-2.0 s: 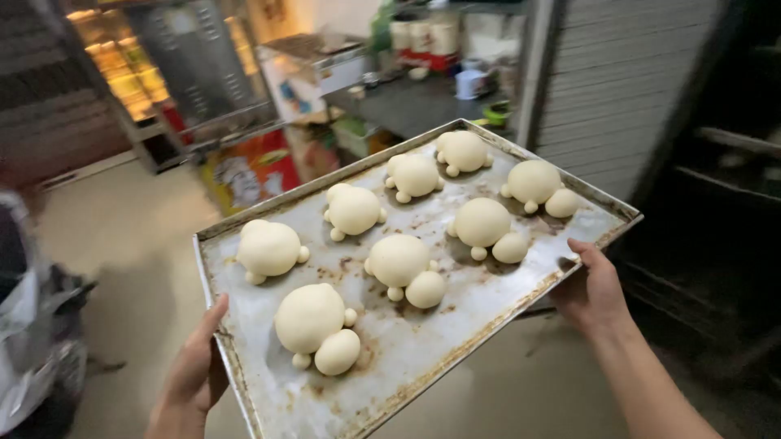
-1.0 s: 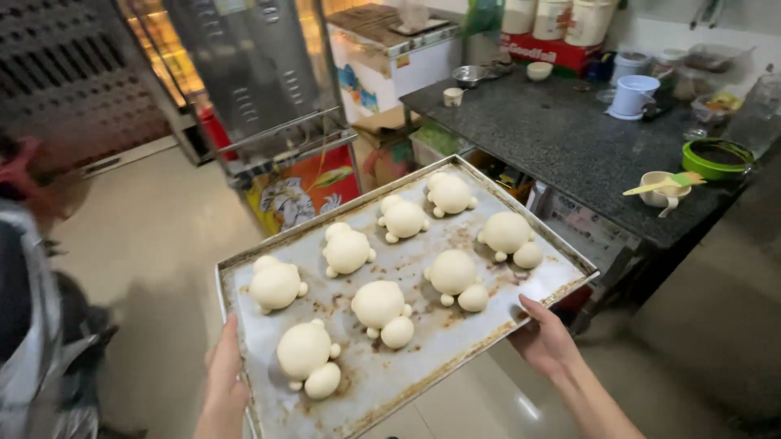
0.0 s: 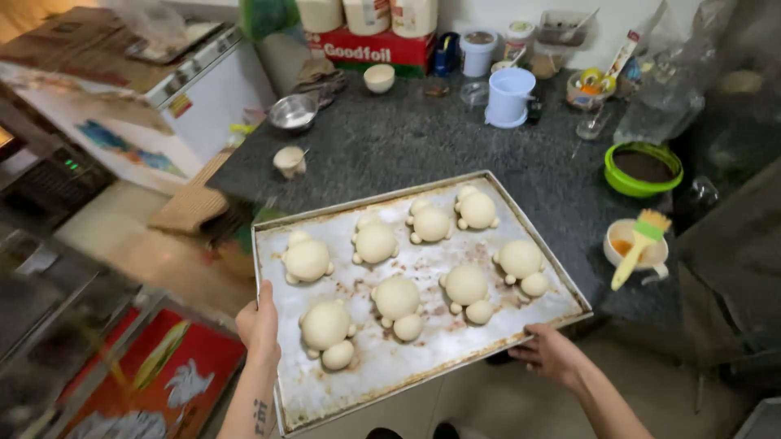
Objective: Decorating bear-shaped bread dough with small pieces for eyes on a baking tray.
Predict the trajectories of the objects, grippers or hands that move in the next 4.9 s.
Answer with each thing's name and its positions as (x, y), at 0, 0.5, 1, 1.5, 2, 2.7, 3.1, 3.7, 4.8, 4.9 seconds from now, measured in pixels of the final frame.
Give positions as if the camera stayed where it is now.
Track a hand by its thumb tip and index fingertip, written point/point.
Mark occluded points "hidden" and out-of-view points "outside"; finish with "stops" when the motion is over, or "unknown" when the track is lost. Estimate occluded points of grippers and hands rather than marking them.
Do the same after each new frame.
metal baking tray with bear-shaped dough: (409, 287) (430, 204) (446, 186) stops
left hand: (265, 285)/(276, 315) (326, 184)/(326, 191) (355, 161)/(356, 162) (344, 158)/(341, 150) (241, 205)/(242, 208) (243, 188)/(246, 198) (352, 149)/(352, 150) (399, 146)/(399, 146) (353, 140)/(350, 145) (354, 142)/(350, 147)
right hand: (531, 327)/(515, 335) (512, 270)/(496, 278) (497, 256)/(481, 263) (473, 223)/(464, 248) (405, 162)/(402, 179) (393, 166)/(388, 179) (376, 153)/(374, 160) (423, 159)/(418, 166) (415, 155)/(413, 162) (415, 156)/(413, 163)

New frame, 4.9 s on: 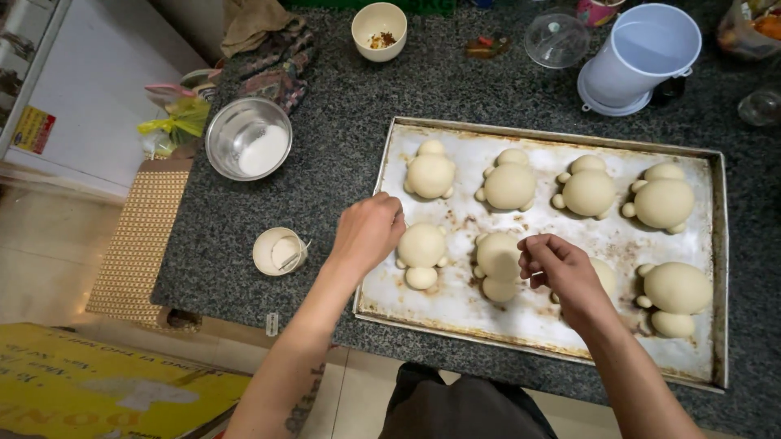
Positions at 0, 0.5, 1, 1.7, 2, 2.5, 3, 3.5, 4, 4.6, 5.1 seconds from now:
left hand: (399, 217)/(392, 222) (404, 220)/(396, 224) (409, 219)/(402, 223) (440, 215)/(434, 217) (435, 222)/(432, 225) (392, 247)/(389, 248) (393, 257)/(391, 258) (398, 261)/(395, 264) (427, 260)/(421, 268) (412, 240)/(405, 246) (423, 238)/(415, 242)
right hand: (526, 243)/(520, 250) (534, 245)/(524, 254) (544, 246)/(533, 253) (562, 248)/(549, 256) (561, 249)/(549, 255) (538, 245)/(528, 255) (534, 251)/(525, 259) (542, 259)/(532, 265) (549, 259)/(538, 267) (557, 258)/(546, 264) (572, 260)/(559, 265)

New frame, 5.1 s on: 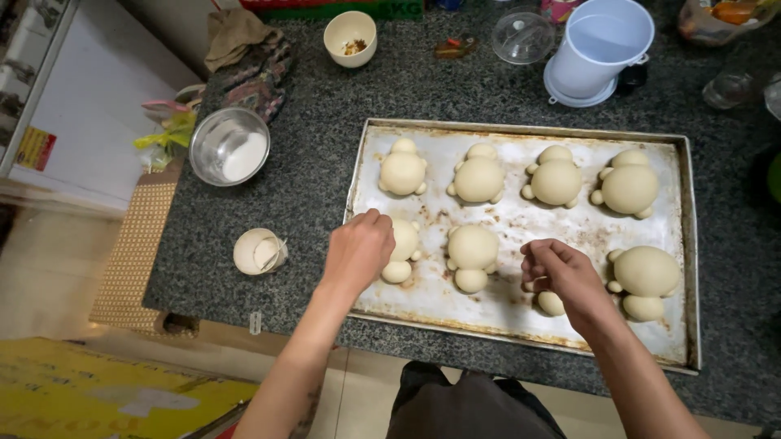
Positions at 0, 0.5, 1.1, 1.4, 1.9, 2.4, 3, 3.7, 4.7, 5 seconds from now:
left hand: (388, 233)/(382, 237) (456, 223)/(447, 227) (466, 231)/(455, 233) (485, 223)/(471, 229) (495, 233)/(483, 236) (469, 241)/(462, 243) (457, 262)/(452, 267) (475, 265)/(467, 271) (488, 266)/(478, 272) (479, 247)/(471, 247)
right hand: (532, 246)/(522, 253) (563, 245)/(551, 252) (578, 254)/(566, 259) (589, 257)/(573, 262) (602, 269)/(587, 271) (595, 268)/(579, 271) (575, 266)/(562, 270) (590, 273)/(577, 276) (599, 278)/(583, 280) (597, 277)/(582, 280)

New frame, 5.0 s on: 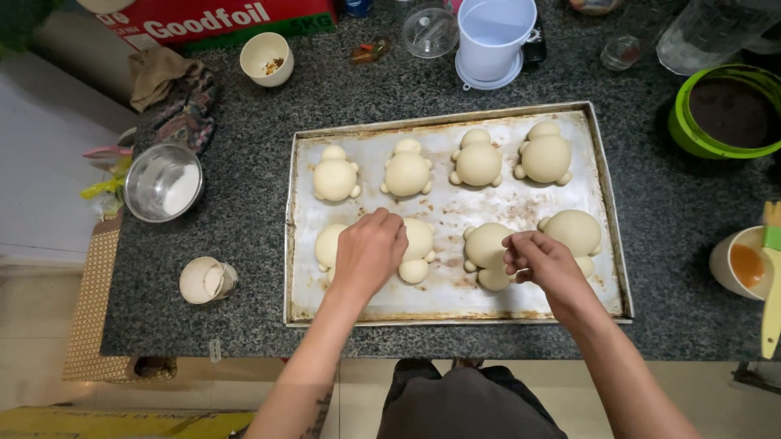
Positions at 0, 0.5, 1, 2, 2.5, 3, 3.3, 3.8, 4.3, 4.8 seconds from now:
left hand: (402, 230)/(396, 232) (405, 228)/(397, 233) (440, 224)/(435, 224) (482, 231)/(475, 233) (471, 226)/(463, 231) (475, 225)/(466, 230) (475, 227)/(467, 232) (506, 219)/(496, 224) (497, 228)/(492, 230) (475, 255)/(470, 257)
right hand: (515, 239)/(504, 244) (515, 242)/(505, 248) (498, 225)/(489, 232) (610, 212)/(602, 222) (582, 221)/(571, 229) (586, 224)/(575, 231) (594, 226)/(581, 234) (603, 228)/(590, 236) (604, 231)/(590, 239) (589, 230)/(575, 238)

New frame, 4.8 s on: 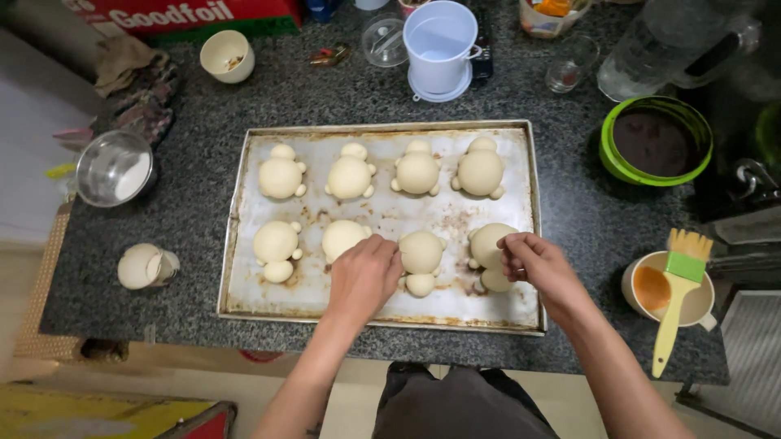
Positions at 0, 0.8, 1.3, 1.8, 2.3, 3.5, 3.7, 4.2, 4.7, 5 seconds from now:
left hand: (397, 255)/(393, 256) (405, 260)/(397, 266) (429, 268)/(422, 273) (430, 264)/(423, 269) (411, 252)/(404, 254) (478, 225)/(472, 225) (478, 223)/(472, 223) (480, 226)/(473, 229) (513, 215)/(501, 219) (519, 219)/(508, 223)
right hand: (509, 238)/(499, 245) (506, 245)/(497, 252) (513, 244)/(505, 252) (514, 245)/(506, 254) (520, 247)/(509, 254) (543, 248)/(538, 231) (541, 248)/(536, 229) (531, 252)/(533, 231) stops

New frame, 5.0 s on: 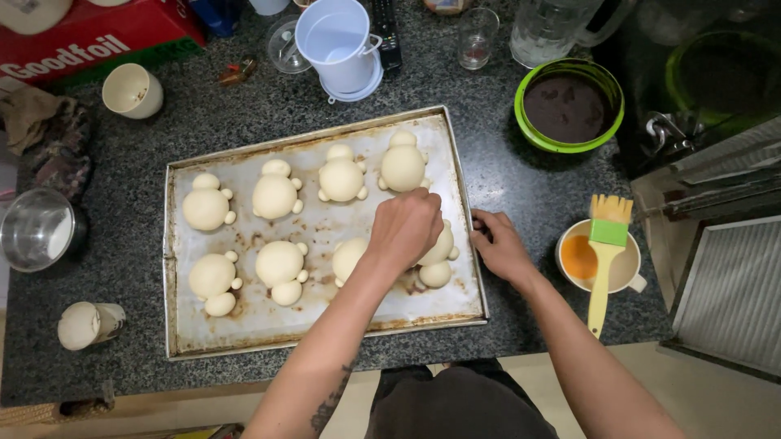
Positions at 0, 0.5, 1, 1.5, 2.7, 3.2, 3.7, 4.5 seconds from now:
left hand: (436, 212)/(428, 217) (421, 219)/(414, 224) (401, 262)/(398, 264) (406, 258)/(402, 263) (440, 256)/(434, 262) (422, 241)/(416, 244) (426, 241)/(419, 244) (350, 288)/(355, 285)
right hand: (471, 236)/(470, 213) (469, 236)/(467, 214) (469, 236)/(467, 214) (468, 235)/(467, 214) (469, 235)/(467, 214) (469, 236)/(467, 214) (471, 236)/(469, 215) (419, 262)/(413, 261)

